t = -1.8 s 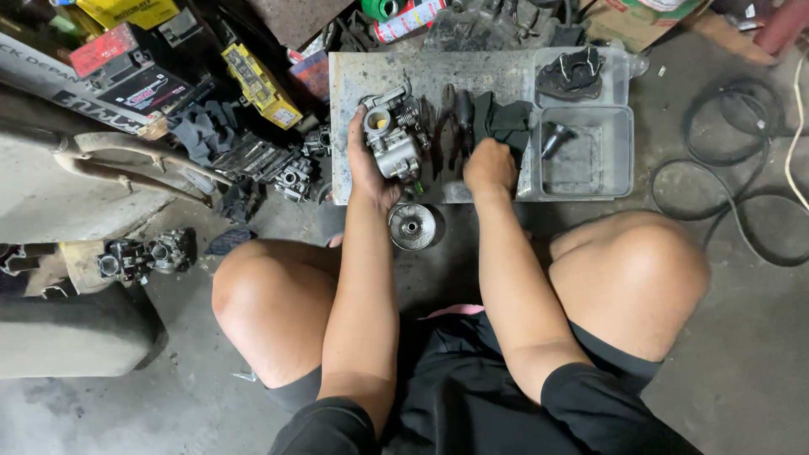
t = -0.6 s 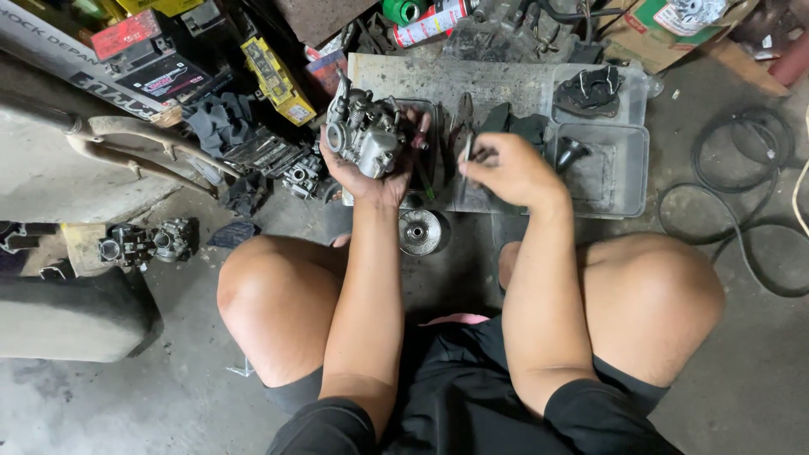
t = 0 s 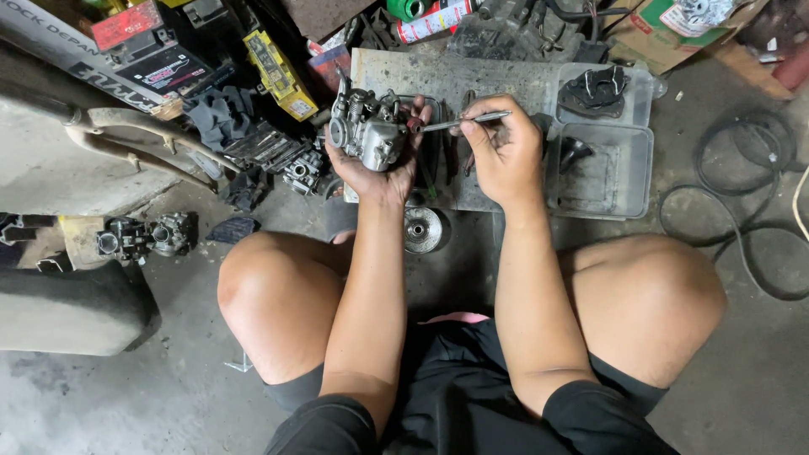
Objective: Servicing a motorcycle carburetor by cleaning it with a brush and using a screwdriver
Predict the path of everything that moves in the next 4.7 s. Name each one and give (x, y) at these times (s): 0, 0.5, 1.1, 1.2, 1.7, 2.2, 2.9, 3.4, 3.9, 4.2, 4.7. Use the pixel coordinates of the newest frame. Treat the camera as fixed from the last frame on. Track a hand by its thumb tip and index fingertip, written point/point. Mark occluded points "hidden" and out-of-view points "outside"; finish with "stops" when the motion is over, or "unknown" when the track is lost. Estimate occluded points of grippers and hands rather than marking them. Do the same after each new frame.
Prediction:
silver motorcycle carburetor: (372, 130) (380, 130) (417, 133) (423, 133) (434, 139) (424, 134) (447, 150) stops
black and red screwdriver: (445, 124) (445, 131) (465, 152) (466, 153) (471, 150) (556, 53) (533, 105) (511, 111) (492, 139) (493, 126) (480, 122)
left hand: (330, 118)/(381, 93) (329, 113)/(370, 97) (370, 106)/(404, 107) (377, 102)/(410, 107) (396, 105)/(425, 114) (383, 101)/(432, 111) (423, 109)/(457, 123) (425, 111)/(453, 120) (430, 108)/(449, 133) (435, 111)/(452, 137) (429, 120)/(456, 139)
right hand: (466, 119)/(469, 118) (458, 137)/(465, 134) (472, 165)/(473, 158) (471, 165)/(472, 156) (480, 155)/(471, 149) (539, 92)/(530, 83) (474, 125)/(502, 105) (463, 123)/(475, 102) (441, 138)/(449, 142) (444, 129)/(445, 116) (479, 131)/(495, 92)

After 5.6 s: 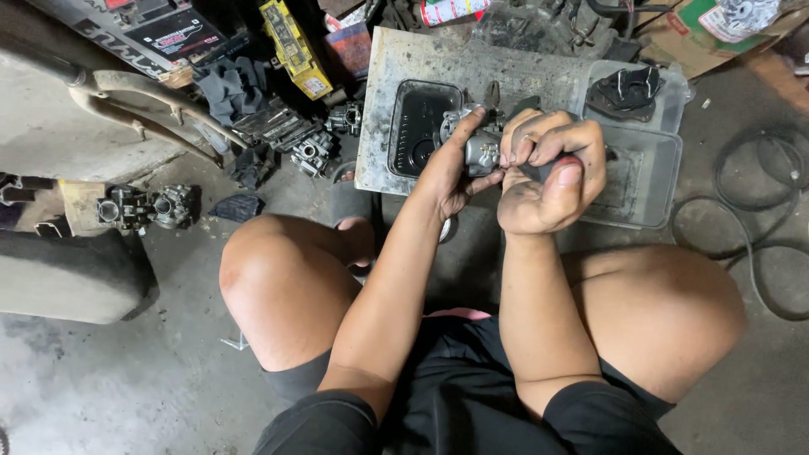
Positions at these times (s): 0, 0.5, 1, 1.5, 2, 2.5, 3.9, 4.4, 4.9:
silver motorcycle carburetor: (479, 147) (475, 147) (468, 142) (470, 142) (467, 141) (461, 143) stops
black and red screwdriver: (537, 164) (520, 167) (511, 138) (509, 123) (510, 119) (498, 132) (492, 124) (495, 133) (502, 128)
left hand: (487, 105)/(486, 132) (485, 103)/(489, 131) (471, 97)/(480, 127) (459, 107)/(483, 126) (456, 106)/(481, 127) (453, 107)/(476, 129) (447, 107)/(470, 115) (446, 106)/(470, 126) (449, 104)/(472, 124)
right hand: (584, 163)/(539, 160) (528, 196)/(544, 159) (559, 157)/(524, 118) (533, 131)/(554, 96) (513, 130)/(530, 75) (475, 145)/(493, 108) (492, 144)/(489, 96) (477, 147)/(503, 118) (484, 152)/(515, 109)

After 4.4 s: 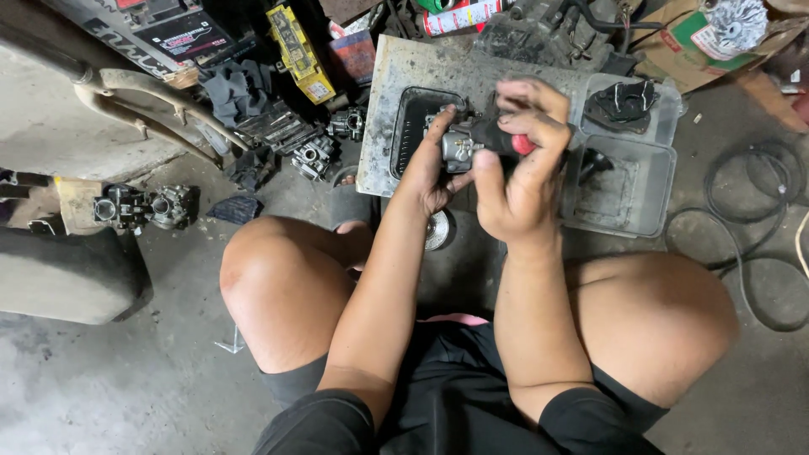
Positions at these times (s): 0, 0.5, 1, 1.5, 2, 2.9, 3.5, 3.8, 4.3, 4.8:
black and red screwdriver: (498, 134) (505, 130) (496, 127) (498, 115) (497, 133) (499, 124) (496, 124) (493, 127) (499, 124) (499, 121)
right hand: (481, 147)/(506, 119) (487, 153)/(518, 111) (461, 141)/(497, 102) (488, 130)/(515, 85) (464, 139)/(493, 119) (505, 141)/(504, 81) (463, 131)/(498, 94) (459, 134)/(486, 105) (474, 129)/(510, 94) (496, 135)/(499, 90)

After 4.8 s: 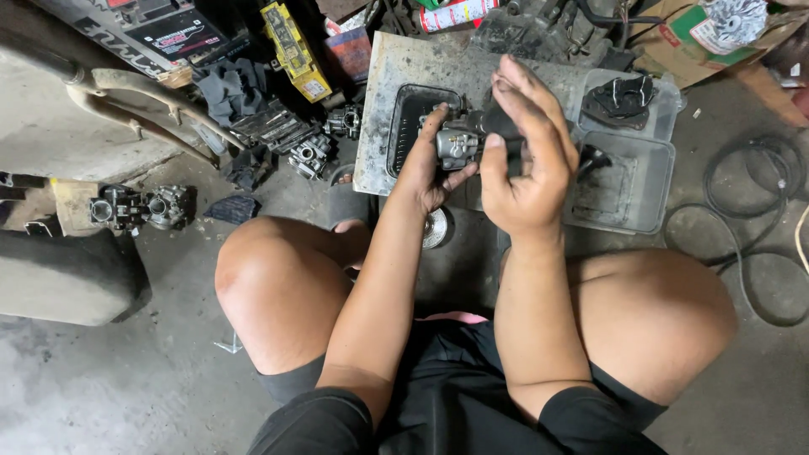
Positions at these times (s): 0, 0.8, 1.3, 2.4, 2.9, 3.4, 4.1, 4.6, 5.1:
right hand: (493, 135)/(496, 90) (477, 129)/(499, 101) (497, 132)/(526, 82) (497, 132)/(504, 99) (492, 124)/(543, 120) (498, 131)/(514, 81) (508, 140)/(511, 89) (525, 132)/(522, 114) (474, 144)/(550, 115)

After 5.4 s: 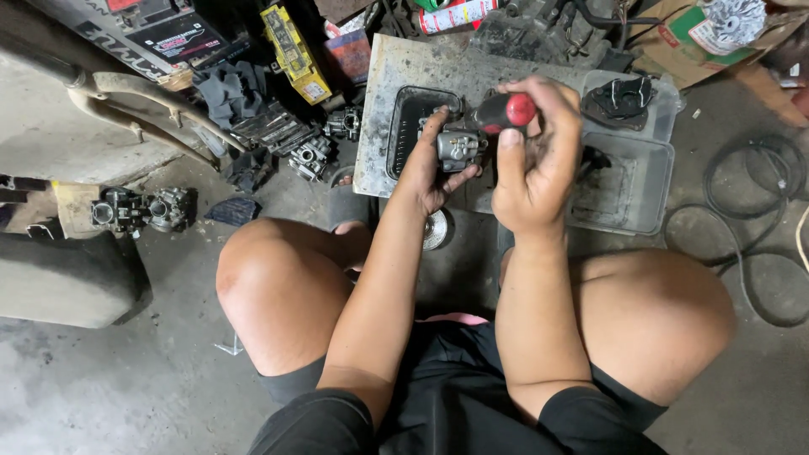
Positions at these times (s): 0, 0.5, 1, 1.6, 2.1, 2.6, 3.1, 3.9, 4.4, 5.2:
black and red screwdriver: (498, 115) (501, 112) (508, 118) (512, 107) (519, 110) (513, 111) (514, 117) (518, 121) (521, 118) (520, 126)
right hand: (504, 131)/(530, 84) (485, 133)/(520, 82) (487, 128)/(524, 74) (515, 127)/(547, 62) (520, 125)/(548, 64) (491, 121)/(531, 76) (494, 116)/(511, 87) (500, 123)/(550, 73) (498, 117)/(544, 88) (478, 122)/(485, 117)

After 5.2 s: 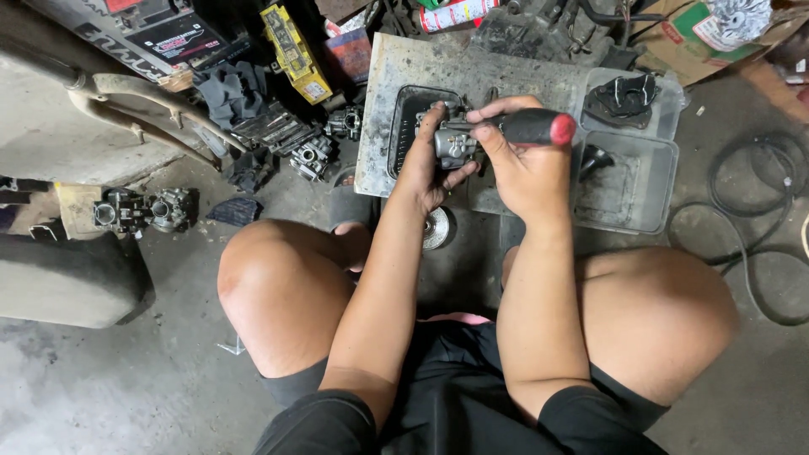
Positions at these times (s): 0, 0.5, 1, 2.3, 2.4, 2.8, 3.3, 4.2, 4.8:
silver motorcycle carburetor: (454, 139) (450, 129) (445, 127) (428, 123) (428, 123) (428, 123) (443, 129) stops
black and red screwdriver: (521, 126) (499, 116) (484, 120) (499, 152) (497, 158) (518, 121) (585, 133) (562, 135) (515, 138)
left hand: (442, 100)/(458, 124) (432, 91)/(455, 121) (440, 104)/(446, 127) (385, 101)/(434, 118) (388, 100)/(433, 121) (387, 96)/(435, 122) (411, 93)/(448, 127) (405, 98)/(445, 123) (404, 106)/(450, 122)
right hand: (479, 122)/(486, 118) (464, 136)/(484, 126) (466, 132)/(477, 144) (503, 179)/(511, 176) (500, 181)/(508, 176) (504, 135)/(519, 146) (562, 122)/(542, 132) (537, 128)/(517, 140) (466, 144)/(469, 137)

